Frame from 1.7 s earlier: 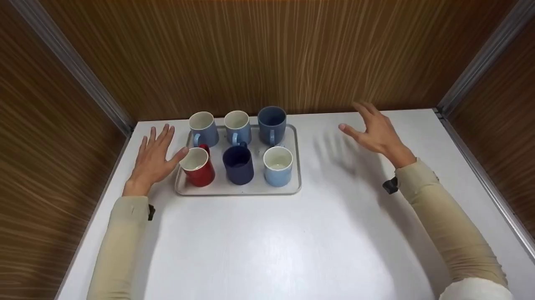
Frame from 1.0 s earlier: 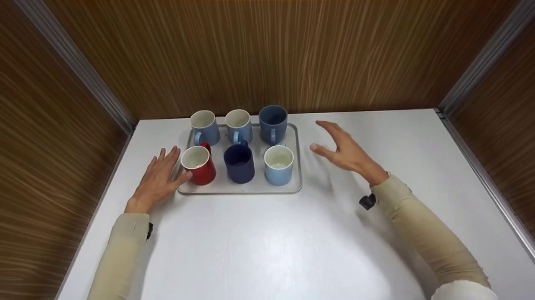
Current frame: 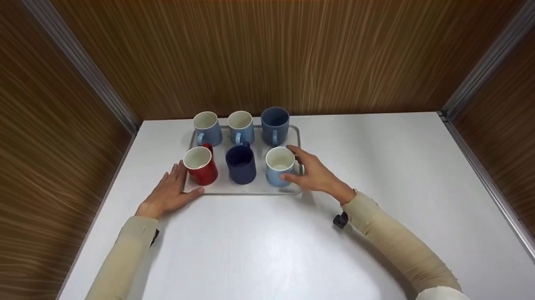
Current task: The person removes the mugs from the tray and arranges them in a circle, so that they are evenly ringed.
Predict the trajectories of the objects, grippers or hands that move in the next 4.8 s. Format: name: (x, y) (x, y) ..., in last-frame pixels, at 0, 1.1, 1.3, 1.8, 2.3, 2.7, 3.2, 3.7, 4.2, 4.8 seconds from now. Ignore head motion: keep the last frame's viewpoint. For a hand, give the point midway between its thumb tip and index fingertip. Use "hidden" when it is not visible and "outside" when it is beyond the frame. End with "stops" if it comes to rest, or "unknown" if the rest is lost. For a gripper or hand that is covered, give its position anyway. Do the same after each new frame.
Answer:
light blue mug with white interior: (280, 166) (284, 163) (292, 158) (315, 143) (337, 130) (348, 126) (356, 127) (361, 128) stops
right hand: (286, 159) (287, 158) (295, 153) (318, 137) (342, 124) (353, 120) (362, 119) (367, 120) stops

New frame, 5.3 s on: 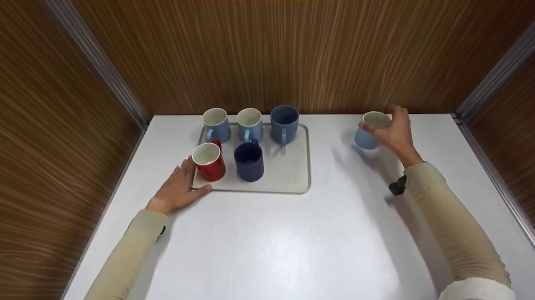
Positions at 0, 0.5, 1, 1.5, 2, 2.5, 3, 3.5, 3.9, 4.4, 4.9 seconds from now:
navy blue mug: (249, 161) (249, 161) (249, 161) (249, 161) (249, 161) (249, 161) (249, 161) (249, 161) (251, 162) (260, 160) (283, 150)
right hand: (377, 114) (352, 113) (320, 123) (293, 135) (274, 147) (261, 155) (254, 156) (252, 155) (254, 155) (263, 153) (287, 142)

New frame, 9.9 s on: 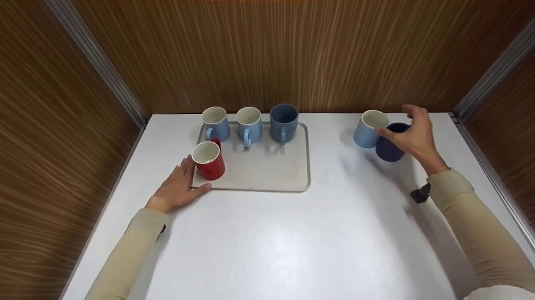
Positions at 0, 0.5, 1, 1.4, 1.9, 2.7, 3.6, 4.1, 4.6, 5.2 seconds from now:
red mug with white interior: (208, 160) (208, 160) (208, 160) (208, 160) (208, 160) (208, 160) (208, 160) (213, 161) (233, 165) (274, 167)
right hand: (395, 116) (330, 110) (282, 121) (258, 130) (237, 139) (213, 153) (211, 154) (216, 153) (236, 159) (277, 160)

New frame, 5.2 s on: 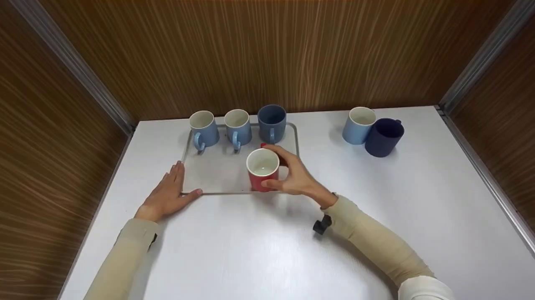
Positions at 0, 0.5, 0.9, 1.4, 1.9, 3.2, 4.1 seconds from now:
red mug with white interior: (263, 169) (301, 166) (343, 161) (374, 164) (386, 164) (387, 158) (387, 158)
right hand: (266, 163) (305, 158) (348, 155) (380, 156) (394, 157) (393, 141) (301, 122)

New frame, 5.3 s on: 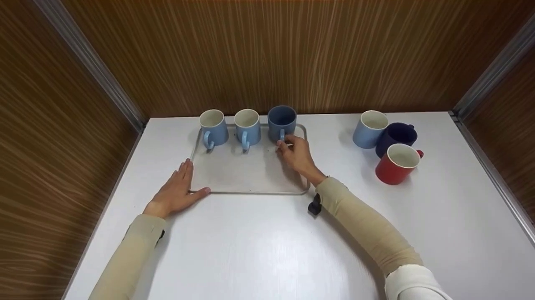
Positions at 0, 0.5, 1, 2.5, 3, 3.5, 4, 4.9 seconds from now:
slate blue mug: (282, 124) (281, 117) (302, 112) (340, 132) (345, 135) (348, 135) (348, 136) (354, 133)
right hand: (283, 141) (288, 134) (312, 130) (355, 148) (359, 151) (364, 149) (369, 147) (325, 124)

